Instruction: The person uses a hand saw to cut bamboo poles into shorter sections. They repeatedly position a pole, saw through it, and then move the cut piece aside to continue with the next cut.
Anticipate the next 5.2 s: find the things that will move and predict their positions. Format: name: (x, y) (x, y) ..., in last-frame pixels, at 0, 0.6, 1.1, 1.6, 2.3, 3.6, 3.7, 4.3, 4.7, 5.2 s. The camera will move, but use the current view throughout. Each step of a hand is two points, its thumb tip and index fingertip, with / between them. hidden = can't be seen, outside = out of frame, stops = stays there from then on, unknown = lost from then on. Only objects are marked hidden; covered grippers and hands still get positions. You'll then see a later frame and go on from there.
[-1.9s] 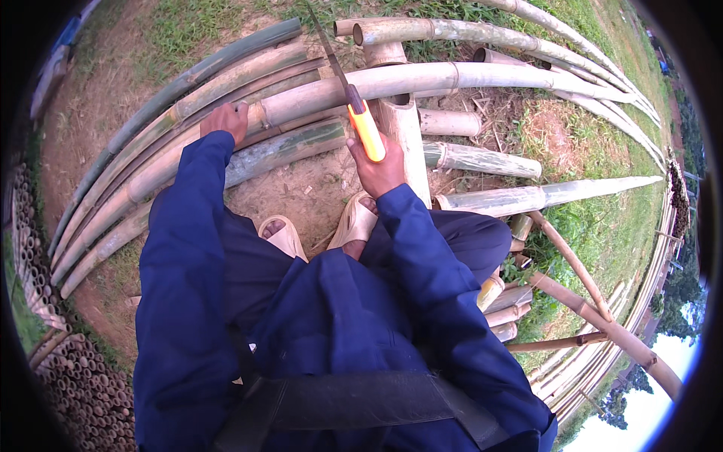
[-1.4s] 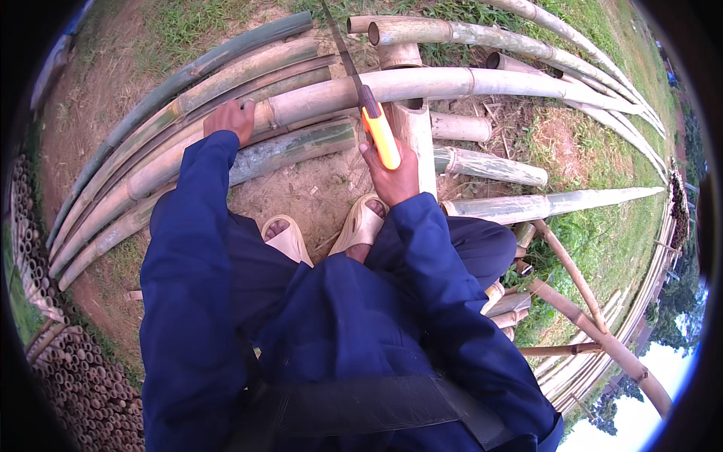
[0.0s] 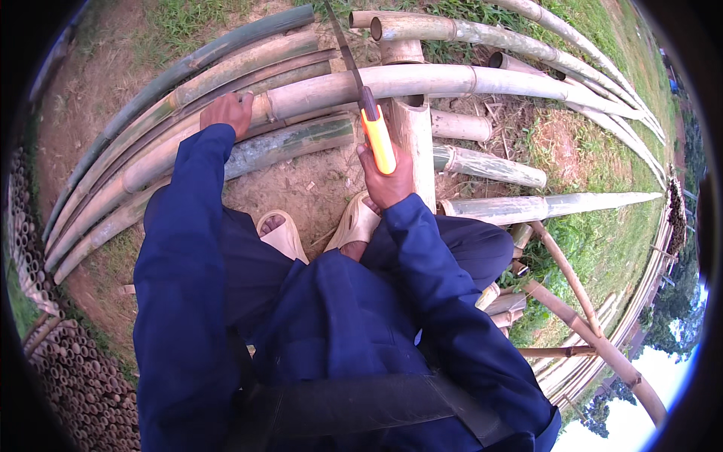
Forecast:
hand saw with orange handle: (368, 104) (372, 131) (373, 135) (377, 146) (381, 158) (387, 132) (383, 125) (377, 118) (368, 71) (369, 99)
long pale bamboo pole: (390, 80) (388, 79) (388, 79) (388, 80) (389, 80) (403, 61) (398, 59) (395, 52) (399, 54) (393, 57)
left hand: (248, 93)/(232, 104) (245, 95)/(229, 107) (244, 91)/(232, 100) (244, 91)/(229, 101) (247, 95)/(231, 108) (234, 119)/(228, 85) (232, 114)/(226, 79) (237, 103)/(228, 67) (240, 102)/(233, 71) (237, 105)/(233, 73)
right hand: (361, 148)/(365, 155) (366, 186)/(368, 180) (367, 189)/(371, 188) (373, 201)/(376, 198) (379, 212)/(380, 202) (385, 194)/(389, 186) (382, 184)/(386, 178) (372, 187)/(376, 181) (358, 124)/(367, 131) (363, 152)/(369, 160)

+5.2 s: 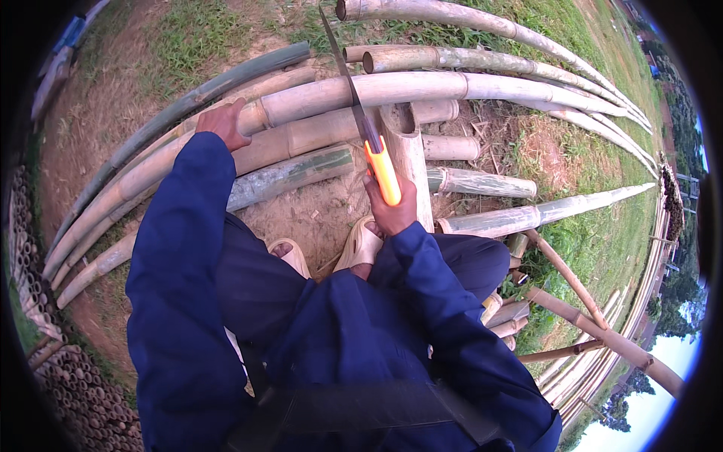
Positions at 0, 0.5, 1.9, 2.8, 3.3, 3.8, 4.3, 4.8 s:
hand saw with orange handle: (368, 130) (415, 216) (469, 164) (464, 167) (460, 166) (466, 171) (479, 166) (472, 169)
long pale bamboo pole: (386, 88) (488, 100) (488, 100) (488, 100) (488, 100) (512, 101) (528, 100) (489, 93)
cut grey-green bamboo section: hidden (192, 154) (161, 167) stops
thin tan bamboo stick: hidden hidden (187, 125) (169, 142) (157, 260) (281, 204) stops
left hand: (245, 138)/(240, 107) (246, 146)/(242, 114) (238, 94)/(240, 80) (279, 112)/(254, 104) (265, 203)/(259, 190) (396, 131)/(396, 90) (413, 122)/(411, 86) (377, 115)/(379, 82)
right hand: (366, 178)/(371, 185) (411, 280)/(416, 270) (439, 185)/(459, 175) (429, 180)/(445, 168) (422, 183)/(429, 179) (398, 196)/(434, 181) (387, 204)/(431, 182) (389, 202)/(430, 183)

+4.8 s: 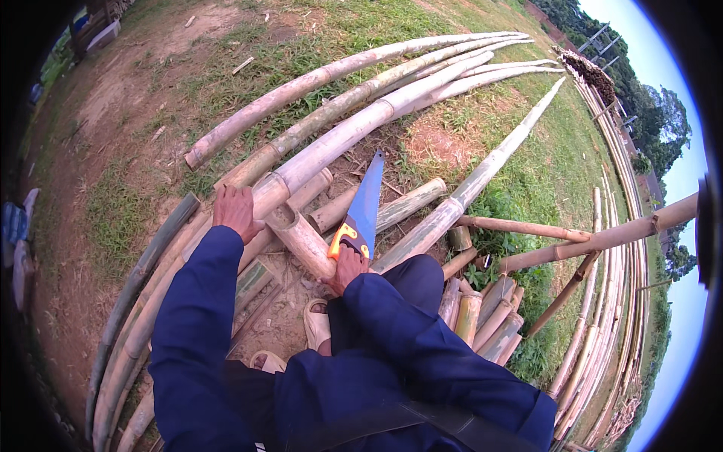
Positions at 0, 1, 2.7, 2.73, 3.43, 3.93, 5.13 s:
hand saw with orange handle: (361, 215) (355, 218) (347, 227) (343, 228) (345, 247) stops
long pale bamboo pole: (333, 145) (265, 220) (221, 277) (219, 277) (187, 317) stops
thin tan bamboo stick: (254, 316) (254, 316) (254, 316) (254, 316) (204, 393) (191, 380) (169, 320)
left hand: (260, 224)/(246, 199) (243, 251)/(219, 221) (161, 354)/(137, 342) (158, 354)/(135, 345) (195, 381)/(205, 403) (170, 386)/(180, 386) (165, 330)/(176, 328)
right hand: (320, 281)/(344, 246) (323, 279)/(344, 248) (337, 267)/(354, 234) (333, 267)/(346, 235) (287, 298)/(282, 294) (274, 291)/(253, 289) (306, 181)/(291, 167)

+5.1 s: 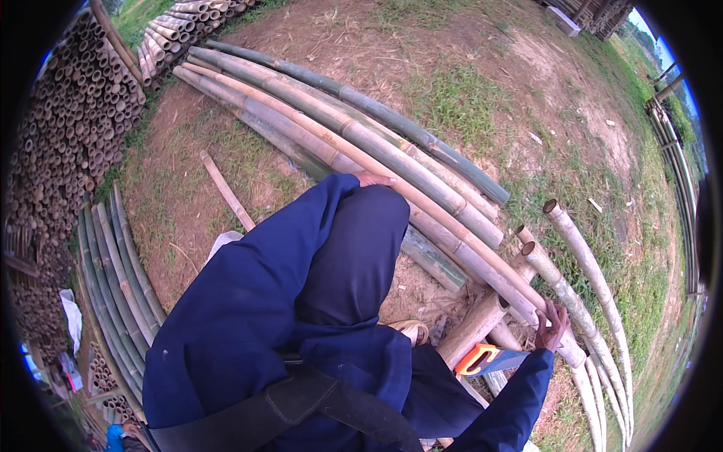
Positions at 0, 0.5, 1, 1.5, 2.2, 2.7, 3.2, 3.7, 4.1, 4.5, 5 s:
long pale bamboo pole: (424, 224) (424, 224) (424, 224) (424, 224) (424, 224) (400, 198) (454, 259) (456, 260) (456, 262) stops
thin tan bamboo stick: (373, 166) (396, 183) (433, 222) (444, 234) (424, 222) (364, 182) stops
left hand: (392, 178)/(390, 188) (391, 188)/(387, 200) (457, 210)/(451, 196) (474, 281)/(491, 261) (461, 267)/(481, 248) (449, 249)/(460, 234) (445, 251)/(447, 230) (449, 249)/(448, 227) (451, 253)/(448, 230) (455, 255)/(451, 231) (457, 256)/(451, 232)
right hand: (536, 314)/(547, 299) (539, 319)/(549, 302) (522, 310)/(530, 297) (514, 314)/(530, 293) (502, 300)/(518, 279) (504, 291)/(513, 276) (507, 289)/(517, 282) (510, 287)/(522, 280) (512, 289)/(524, 281) stops

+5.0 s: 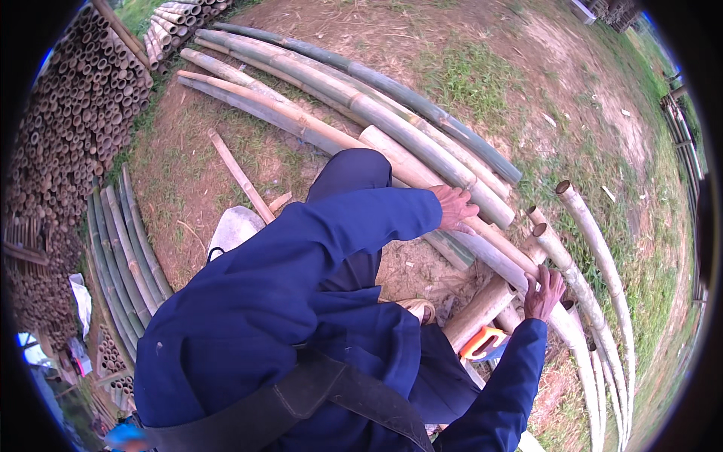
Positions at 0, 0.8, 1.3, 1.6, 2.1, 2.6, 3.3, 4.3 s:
long pale bamboo pole: (470, 243) (475, 248) (457, 242) (450, 240) (458, 243) (427, 196) (386, 179) (376, 146)
thin tan bamboo stick: (373, 154) (415, 188) (417, 194) (396, 178) (405, 186) (398, 181) (356, 164) (352, 129)
left hand: (468, 234)/(464, 209) (445, 238)/(469, 214) (442, 235)/(467, 216) (442, 235)/(465, 216) (445, 236)/(468, 220) (451, 237)/(473, 215) (323, 129)/(329, 138) (336, 91)/(314, 78)
right hand: (527, 275)/(540, 266) (507, 278)/(523, 266) (538, 317)/(568, 301) (540, 316)/(564, 304) (536, 313)/(567, 298) (477, 257)/(492, 229) (479, 265)/(494, 235) (456, 231)/(473, 203)

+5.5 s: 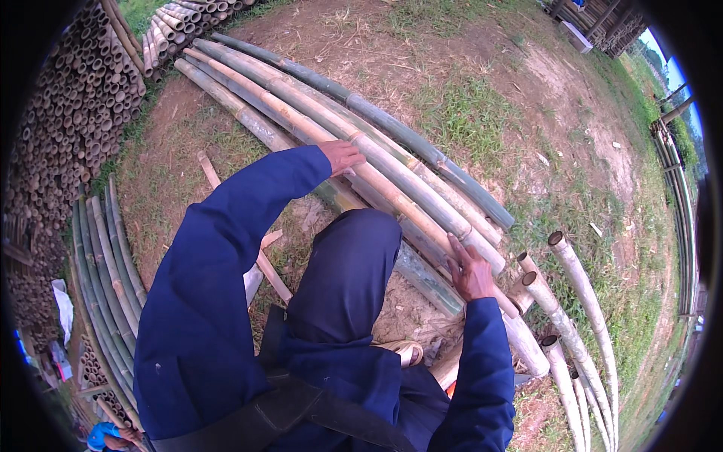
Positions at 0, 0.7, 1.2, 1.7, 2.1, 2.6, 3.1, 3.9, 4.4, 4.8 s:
hand saw with orange handle: (454, 388) (454, 388) (454, 388) (454, 388) (454, 388) (454, 388) (454, 388) (454, 388) (454, 388) (508, 389)
long pale bamboo pole: (378, 203) (408, 233) (408, 233) (408, 233) (408, 233) (408, 233) (408, 233) (408, 233) (438, 266) (450, 269)
thin tan bamboo stick: (361, 169) (377, 174) (379, 172) (385, 188) (397, 202) (400, 201) (402, 202) (406, 205) (413, 211) (415, 212)
left hand: (351, 176)/(363, 161) (368, 178)/(382, 166) (370, 176)/(384, 162) (363, 184)/(374, 171) (394, 184)/(401, 169) (546, 389)/(543, 384) (479, 442)/(486, 435) (490, 308)/(508, 285) (425, 261)/(444, 230) (423, 254)/(441, 230)
right hand: (449, 261)/(451, 234) (466, 263)/(469, 239) (468, 258)/(472, 237) (458, 266)/(465, 246) (448, 263)/(456, 243) (444, 259)/(452, 239) (449, 262)/(457, 244) (444, 263)/(452, 244) (466, 291)/(488, 276) (489, 371)/(497, 380)

